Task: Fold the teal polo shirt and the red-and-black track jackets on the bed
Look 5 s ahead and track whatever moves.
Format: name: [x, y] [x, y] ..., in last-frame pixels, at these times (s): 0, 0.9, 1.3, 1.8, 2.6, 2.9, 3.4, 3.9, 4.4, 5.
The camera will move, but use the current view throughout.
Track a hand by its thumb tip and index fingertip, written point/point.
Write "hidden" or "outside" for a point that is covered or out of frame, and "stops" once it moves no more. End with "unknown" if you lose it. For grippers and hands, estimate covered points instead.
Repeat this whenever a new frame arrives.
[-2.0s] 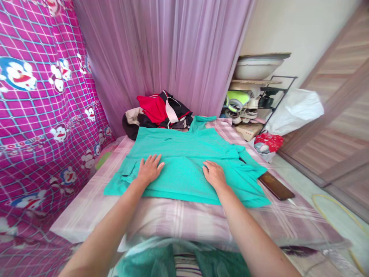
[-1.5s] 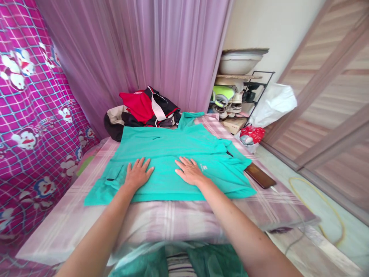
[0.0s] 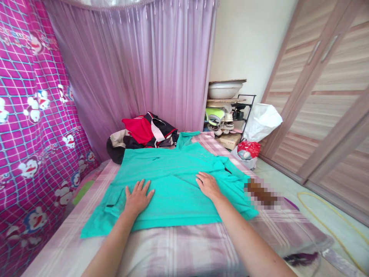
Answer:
left hand: [152, 190]/[149, 181] [152, 190]/[149, 181] [152, 190]/[150, 181] [152, 190]/[149, 181] [152, 190]/[150, 181] [152, 190]/[150, 180] [153, 190]/[150, 181] [153, 190]/[150, 180] [156, 184]/[153, 178] [172, 190]/[170, 180]
right hand: [197, 179]/[195, 176] [198, 179]/[195, 176] [199, 179]/[195, 176] [199, 179]/[196, 176] [199, 179]/[196, 176] [199, 180]/[196, 176] [173, 176]/[172, 170] [189, 182]/[188, 174] [202, 181]/[201, 175] [203, 181]/[202, 175]

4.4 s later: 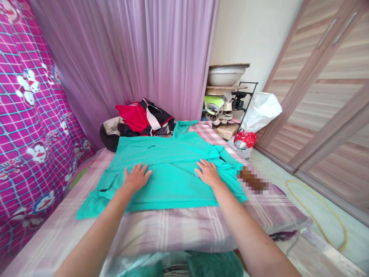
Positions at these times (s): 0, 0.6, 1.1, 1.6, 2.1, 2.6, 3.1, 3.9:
left hand: [150, 172]/[147, 166] [166, 177]/[164, 168] [166, 177]/[164, 168] [166, 177]/[164, 168] [155, 172]/[153, 165] [148, 175]/[144, 167] [147, 173]/[144, 167] [149, 167]/[146, 162]
right hand: [196, 169]/[196, 163] [197, 169]/[197, 164] [197, 169]/[196, 164] [197, 169]/[196, 164] [182, 164]/[181, 158] [170, 175]/[169, 168] [201, 168]/[199, 167] [191, 140]/[188, 141]

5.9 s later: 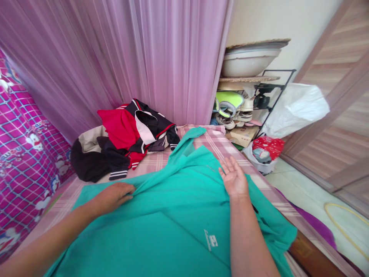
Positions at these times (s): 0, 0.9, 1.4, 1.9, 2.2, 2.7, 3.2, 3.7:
teal polo shirt: [170, 219] [173, 216] [170, 224] [168, 227] [162, 234] [148, 250] [155, 244] [149, 259]
left hand: [132, 197]/[131, 198] [173, 155]/[173, 154] [192, 196]/[194, 194] [166, 202]/[171, 192] [121, 206]/[127, 195] [89, 202]/[104, 193] [92, 205]/[106, 192] [92, 204]/[104, 191]
right hand: [234, 162]/[230, 158] [235, 161]/[230, 156] [221, 158]/[220, 155] [203, 171]/[203, 164] [216, 168]/[211, 163] [221, 220]/[225, 233] [222, 178]/[227, 171] [240, 191]/[237, 203]

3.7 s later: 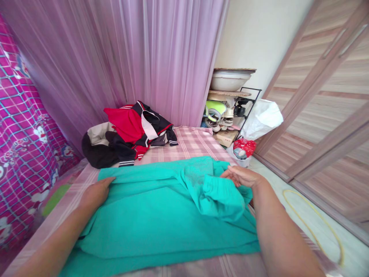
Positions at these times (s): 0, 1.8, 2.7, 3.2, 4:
right hand: [223, 167]/[221, 176] [188, 169]/[189, 163] [194, 164]/[195, 159] [198, 164]/[200, 158] [199, 164]/[200, 159]

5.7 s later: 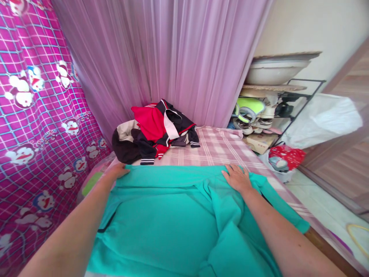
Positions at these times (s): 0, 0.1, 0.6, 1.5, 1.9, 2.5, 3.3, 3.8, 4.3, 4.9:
teal polo shirt: [184, 215] [182, 215] [182, 208] [181, 210] [181, 210] [181, 210] [181, 210] [181, 213] [178, 208] [182, 210]
left hand: [127, 170]/[126, 169] [127, 169]/[126, 169] [130, 161]/[127, 157] [146, 170]/[141, 161] [146, 169]/[142, 161] [198, 203]/[194, 204] [209, 221]/[203, 221] [188, 189]/[181, 187] [140, 148]/[142, 145] [145, 125]/[133, 124]
right hand: [223, 170]/[224, 165] [225, 167]/[226, 164] [232, 166]/[235, 162] [226, 170]/[232, 164] [225, 175]/[226, 168] [226, 174]/[227, 169] [226, 174]/[228, 169] [226, 174]/[227, 169] [231, 170]/[228, 168] [232, 173]/[230, 171]

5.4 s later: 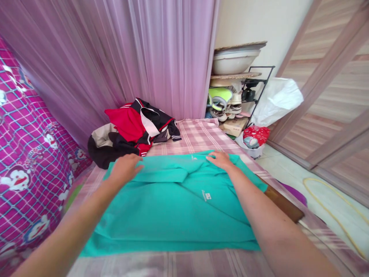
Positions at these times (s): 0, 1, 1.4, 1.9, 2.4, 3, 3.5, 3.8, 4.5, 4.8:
teal polo shirt: [168, 199] [173, 200] [174, 199] [173, 198] [169, 200] [169, 200] [169, 195] [171, 192] stops
left hand: [144, 165]/[143, 161] [173, 189]/[174, 184] [122, 175]/[115, 171] [118, 181]/[115, 175] [161, 173]/[156, 165] [155, 166]/[155, 164] [142, 166]/[137, 163] [139, 164]/[133, 164] [186, 181]/[187, 175] [177, 178]/[180, 177]
right hand: [207, 157]/[207, 157] [205, 159]/[202, 155] [207, 170]/[200, 163] [212, 168]/[203, 166] [182, 171]/[179, 166] [209, 152]/[209, 150] [212, 151]/[213, 149] [208, 147]/[208, 145] [208, 156]/[203, 150] [206, 150]/[205, 152]

